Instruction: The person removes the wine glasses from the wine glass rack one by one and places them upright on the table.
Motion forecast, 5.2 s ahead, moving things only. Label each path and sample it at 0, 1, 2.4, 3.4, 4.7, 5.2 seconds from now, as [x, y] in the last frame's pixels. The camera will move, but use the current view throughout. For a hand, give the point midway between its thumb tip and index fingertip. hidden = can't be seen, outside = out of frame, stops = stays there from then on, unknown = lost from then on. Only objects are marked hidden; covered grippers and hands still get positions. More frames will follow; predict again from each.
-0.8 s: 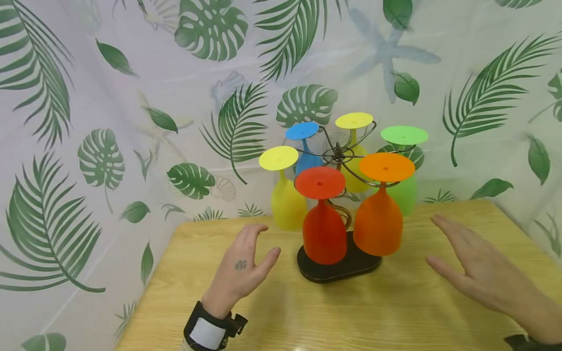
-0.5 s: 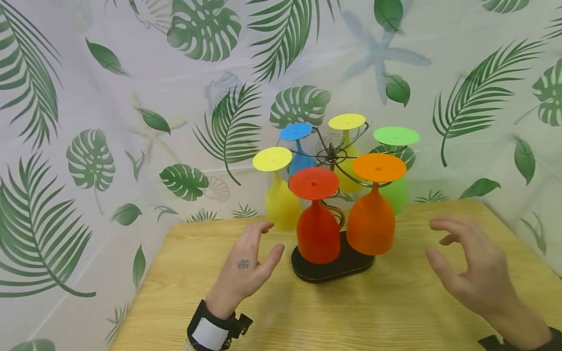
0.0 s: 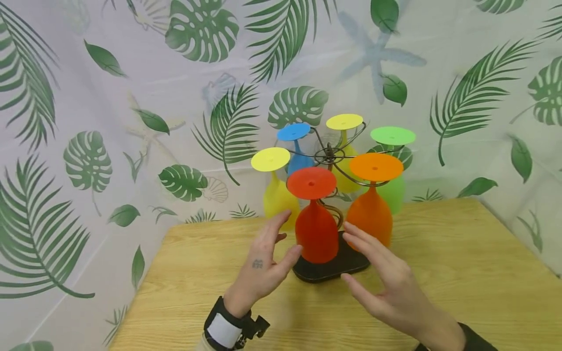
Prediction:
left hand: [305, 223] [309, 223] [305, 219] [312, 218] [317, 225] [317, 228]
right hand: [348, 249] [325, 239] [316, 237] [322, 237] [327, 247] [327, 250]

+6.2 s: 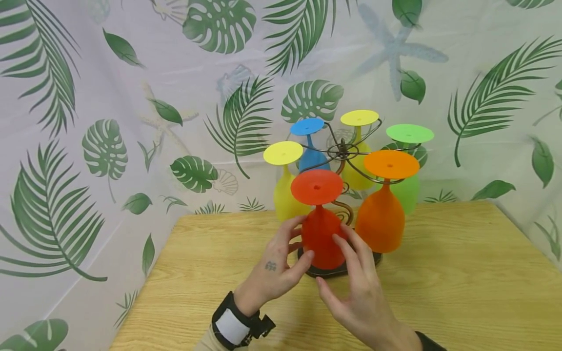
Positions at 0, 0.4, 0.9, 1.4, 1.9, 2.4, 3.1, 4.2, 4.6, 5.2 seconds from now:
red plastic wine glass: [321, 226] [318, 227] [317, 236] [317, 247] [324, 254] [322, 266] [321, 270] [327, 284] [326, 284] [324, 275]
left hand: [319, 228] [315, 230] [318, 238] [317, 247] [321, 251] [318, 254] [317, 250] stops
right hand: [329, 250] [326, 250] [327, 259] [340, 264] [345, 262] [334, 275] [330, 286] [335, 278] [332, 275] [330, 265]

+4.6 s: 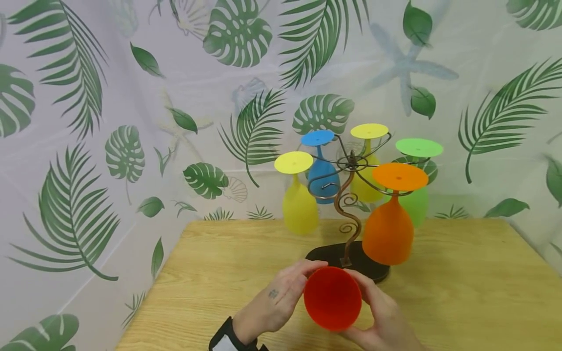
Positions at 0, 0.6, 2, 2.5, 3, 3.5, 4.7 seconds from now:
red plastic wine glass: [332, 295] [330, 287] [321, 281] [321, 285] stops
left hand: [326, 261] [326, 259] [323, 258] [324, 265] [322, 264] [319, 256] [307, 246]
right hand: [339, 287] [337, 276] [330, 272] [328, 278] [325, 277] [325, 274] [366, 267]

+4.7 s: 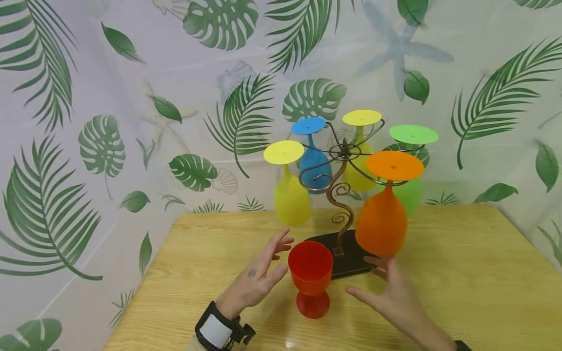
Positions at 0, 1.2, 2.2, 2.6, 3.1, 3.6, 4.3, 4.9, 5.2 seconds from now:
orange plastic wine glass: [385, 210] [385, 210] [388, 210] [389, 214] [385, 216] [377, 214] [371, 211] [365, 207] [366, 204]
left hand: [299, 239] [352, 219] unknown
right hand: [359, 257] [391, 225] [390, 226] [392, 229] [390, 231] [383, 229] [378, 223] [372, 217] [371, 214]

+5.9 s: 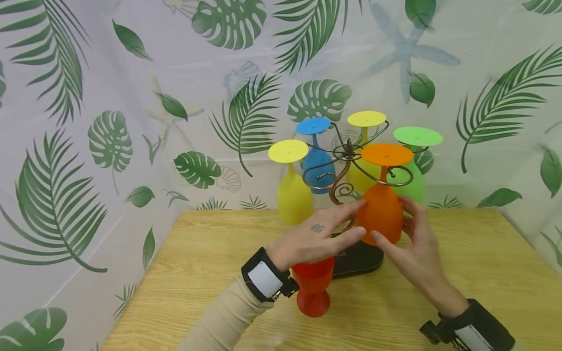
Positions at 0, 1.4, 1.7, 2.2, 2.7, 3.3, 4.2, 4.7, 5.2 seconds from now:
orange plastic wine glass: [381, 201] [402, 216] [396, 225] [381, 237] [373, 246] [366, 250] [365, 251] [367, 262] [371, 266]
left hand: [368, 210] [383, 229] [378, 239] [369, 243] [369, 244] [365, 243] [360, 230] [359, 234] [356, 242]
right hand: [386, 211] [405, 228] [402, 238] [388, 244] [380, 251] [378, 260] [376, 274] [374, 269] [376, 258]

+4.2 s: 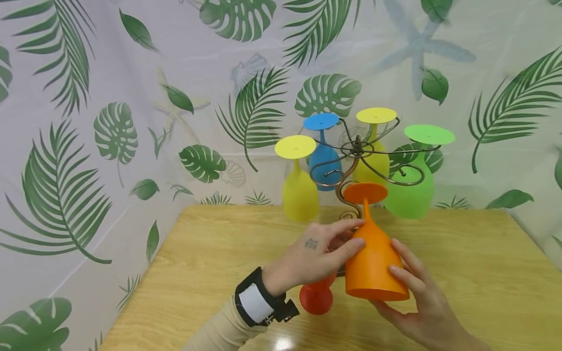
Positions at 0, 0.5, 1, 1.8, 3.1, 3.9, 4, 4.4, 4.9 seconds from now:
orange plastic wine glass: [373, 252] [376, 262] [379, 266] [366, 272] [358, 278] stops
left hand: [367, 229] [366, 234] [364, 241] [360, 252] [348, 252] [348, 252] [348, 252] [343, 241] [317, 213]
right hand: [383, 275] [382, 269] [383, 258] [372, 259] [363, 257] [363, 257] [363, 257] [370, 239] [361, 209]

